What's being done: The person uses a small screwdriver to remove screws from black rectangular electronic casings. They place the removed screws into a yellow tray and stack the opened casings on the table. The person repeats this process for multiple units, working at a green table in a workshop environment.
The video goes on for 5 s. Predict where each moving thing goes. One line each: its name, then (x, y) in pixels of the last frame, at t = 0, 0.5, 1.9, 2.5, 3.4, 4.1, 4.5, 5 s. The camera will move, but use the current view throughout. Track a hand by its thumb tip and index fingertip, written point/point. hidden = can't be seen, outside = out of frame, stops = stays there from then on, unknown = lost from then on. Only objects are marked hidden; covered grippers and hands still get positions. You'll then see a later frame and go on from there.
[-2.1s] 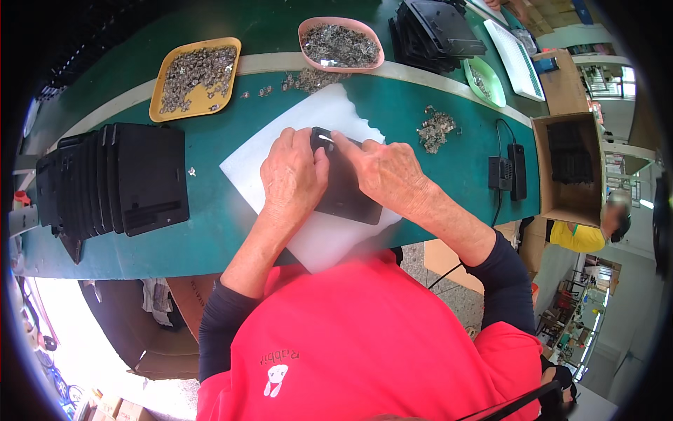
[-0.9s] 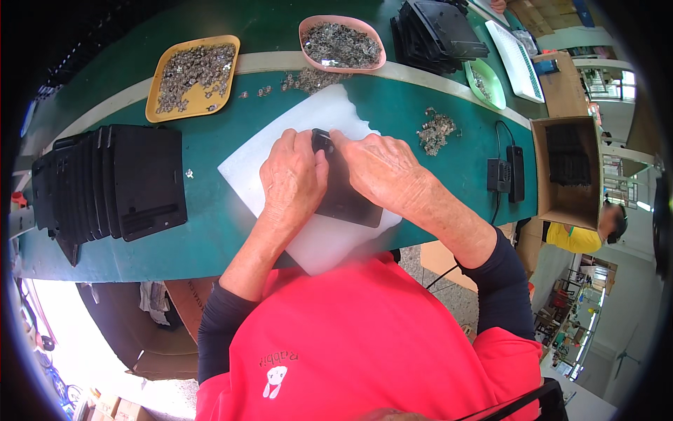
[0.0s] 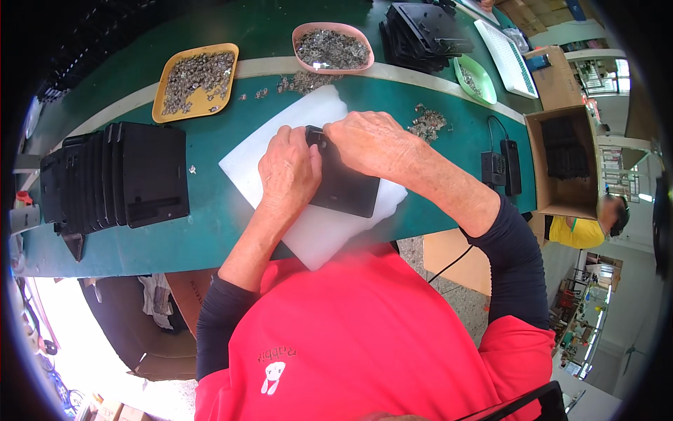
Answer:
black rectangular casing: (336, 176) (336, 178) (338, 178) (329, 177) (314, 186) (314, 186) (311, 185) (305, 189)
small wooden-handled screwdriver: (321, 133) (322, 133) (333, 137) (342, 141) (368, 103) (356, 107) (359, 141) (384, 147)
white foam sheet: (314, 177) (314, 177) (314, 177) (314, 177) (303, 180) (303, 180) (299, 177) (299, 177)
left hand: (312, 150)/(304, 134) (313, 153)/(306, 135) (312, 149)/(305, 129) (303, 144)/(301, 124) (270, 90)/(266, 86) (257, 124)/(254, 127) (264, 173)/(260, 180) (302, 146)/(298, 149)
right hand: (344, 142)/(348, 144) (349, 140)/(346, 141) (352, 142)/(348, 145) (347, 148)/(342, 148) (368, 111)/(371, 107) (350, 121)/(349, 123) (350, 154)/(350, 156) (372, 169)/(371, 167)

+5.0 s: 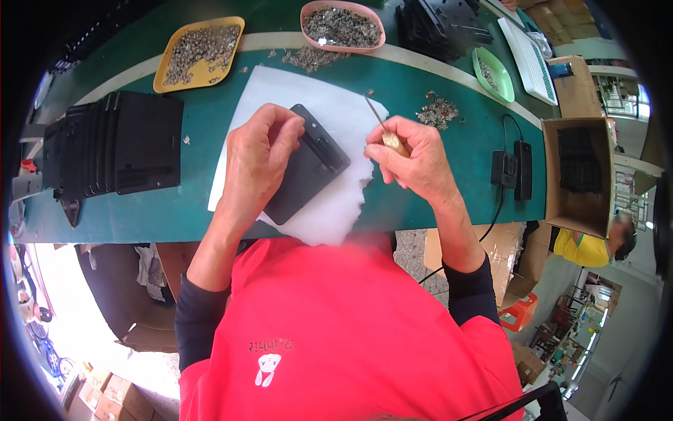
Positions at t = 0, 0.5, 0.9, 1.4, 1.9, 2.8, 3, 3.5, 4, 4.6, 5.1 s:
small wooden-handled screwdriver: (385, 128) (355, 120) (356, 122) (356, 117) (353, 117) (331, 128) (341, 142) (338, 141) (330, 118) (324, 134) (342, 120)
left hand: (296, 121)/(292, 124) (300, 157)/(302, 149) (300, 160)/(300, 150) (303, 161)/(304, 153) (304, 159)/(304, 149) (303, 155)/(301, 148) (303, 156)/(301, 147) (304, 156)/(301, 148) (306, 146)/(311, 132) (311, 149)/(309, 144) (303, 144)/(297, 141)
right hand: (369, 150)/(369, 148) (345, 140)/(342, 135) (350, 142)/(348, 137) (347, 141)/(349, 137) (345, 140)/(345, 131) (335, 141)/(332, 132) (345, 149)/(338, 139) (338, 146)/(340, 143) (317, 135)/(322, 139) (323, 143)/(323, 134) (342, 132)/(341, 129)

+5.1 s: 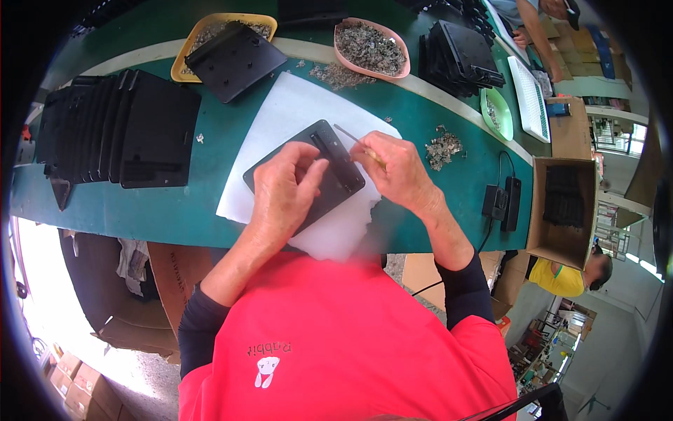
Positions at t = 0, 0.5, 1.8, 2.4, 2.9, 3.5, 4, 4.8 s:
small wooden-handled screwdriver: (362, 144) (343, 151) (328, 169) (367, 132) (335, 159) (339, 157) (334, 165) (356, 131)
left hand: (322, 162)/(315, 157) (320, 157)/(316, 154) (280, 136)/(282, 130) (286, 137)/(286, 132) (289, 138)/(291, 134) (294, 138)/(294, 135) unknown
right hand: (360, 156)/(359, 152) (356, 159)/(359, 154) (354, 162)/(353, 157) (358, 147)/(358, 141) (348, 161)/(354, 159) (354, 158)/(353, 154) (352, 158)/(352, 155) (343, 158)/(348, 145)

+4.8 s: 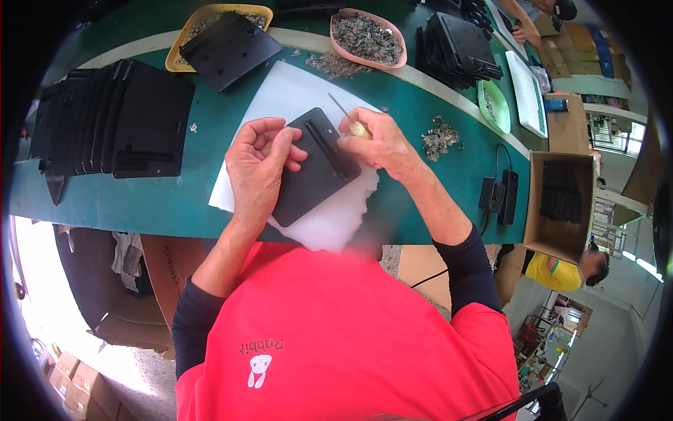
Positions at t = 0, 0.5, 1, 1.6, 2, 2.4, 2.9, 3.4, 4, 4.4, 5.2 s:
small wooden-handled screwdriver: (351, 120) (347, 125) (348, 124) (349, 122) (401, 118) (399, 128) (390, 130) (386, 128) (380, 139) stops
black casing with pegs: (230, 51) (230, 51) (230, 51) (230, 51) (230, 51) (230, 51) (229, 45) outside hidden hidden hidden
black plastic casing: (305, 5) (305, 5) (305, 5) (305, 5) (305, 5) (305, 5) (305, 5) (305, 5) (305, 5) outside outside
left hand: (288, 128)/(286, 122) (282, 122)/(292, 127) (286, 128)/(291, 120) (291, 131)/(300, 129) (336, 113)/(336, 106) (315, 85)/(322, 72) (237, 79)/(244, 65) outside outside outside outside
right hand: (338, 148)/(344, 135) (333, 145)/(341, 132) (336, 144)/(339, 135) (338, 137)/(338, 136) (377, 118)/(375, 120) (376, 127)/(377, 128) (369, 130)/(370, 131) (365, 132)/(365, 133) (362, 140)/(362, 137) stops

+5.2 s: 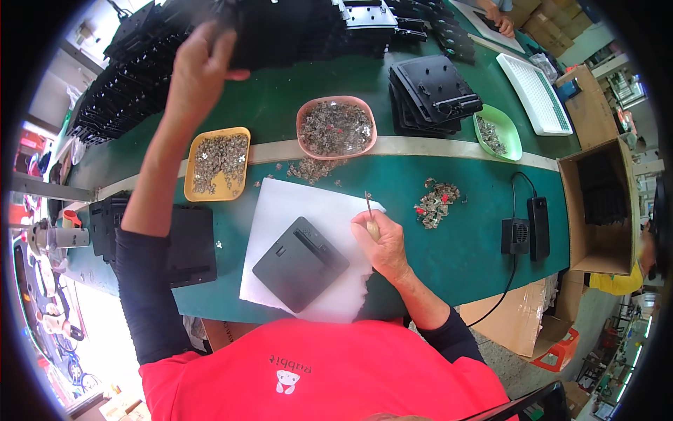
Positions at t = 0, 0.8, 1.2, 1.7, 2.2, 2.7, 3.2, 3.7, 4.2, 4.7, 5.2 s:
small wooden-handled screwdriver: (371, 220) (369, 226) (373, 225) (378, 220) (377, 217) (379, 214) (380, 214) (331, 219) (334, 223) (338, 222) (328, 231)
small metal clip: hidden hidden hidden hidden hidden hidden hidden (308, 229) (311, 245) (299, 226) hidden
left hand: (234, 31)/(237, 26) outside outside (195, 136)/(196, 140) (210, 158)/(210, 154) (209, 154)/(210, 151) (247, 174)/(248, 173) (301, 233)/(304, 230) (303, 247)/(306, 237) (294, 234)/(293, 232) (290, 228)/(287, 225)
right hand: (354, 228)/(355, 225) (353, 233)/(354, 227) (355, 232)/(357, 228) (358, 225)/(361, 224) (358, 223)/(360, 222) (359, 221)/(361, 218) (360, 222)/(361, 220) (314, 233)/(315, 239) (315, 238)/(315, 240) (329, 231)/(333, 222) (326, 239)/(329, 232)

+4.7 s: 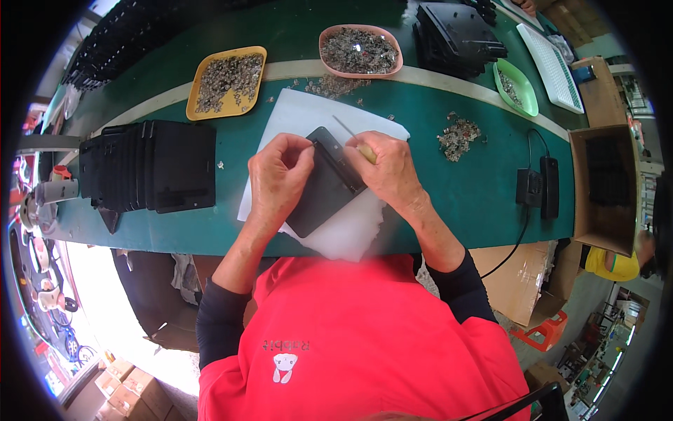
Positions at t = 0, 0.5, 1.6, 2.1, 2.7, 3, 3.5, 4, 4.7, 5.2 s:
small wooden-handled screwdriver: (357, 141) (346, 152) (349, 151) (350, 150) (345, 154) (345, 153) (329, 157) (322, 150) stops
left hand: (308, 152)/(307, 149) (303, 146)/(301, 143) (317, 171)/(309, 139) (312, 161)/(309, 140) (306, 141)/(301, 138) (309, 148)/(307, 140) (311, 162)/(301, 138) (312, 159)/(305, 136) stops
right hand: (348, 150)/(352, 142) (343, 159)/(346, 154) (344, 158)/(349, 152) (345, 159)/(349, 152) (344, 159)/(346, 155) (343, 160)/(347, 155) (354, 181)/(342, 160) (339, 171)/(342, 165) (345, 171)/(332, 149) (347, 174)/(329, 150)

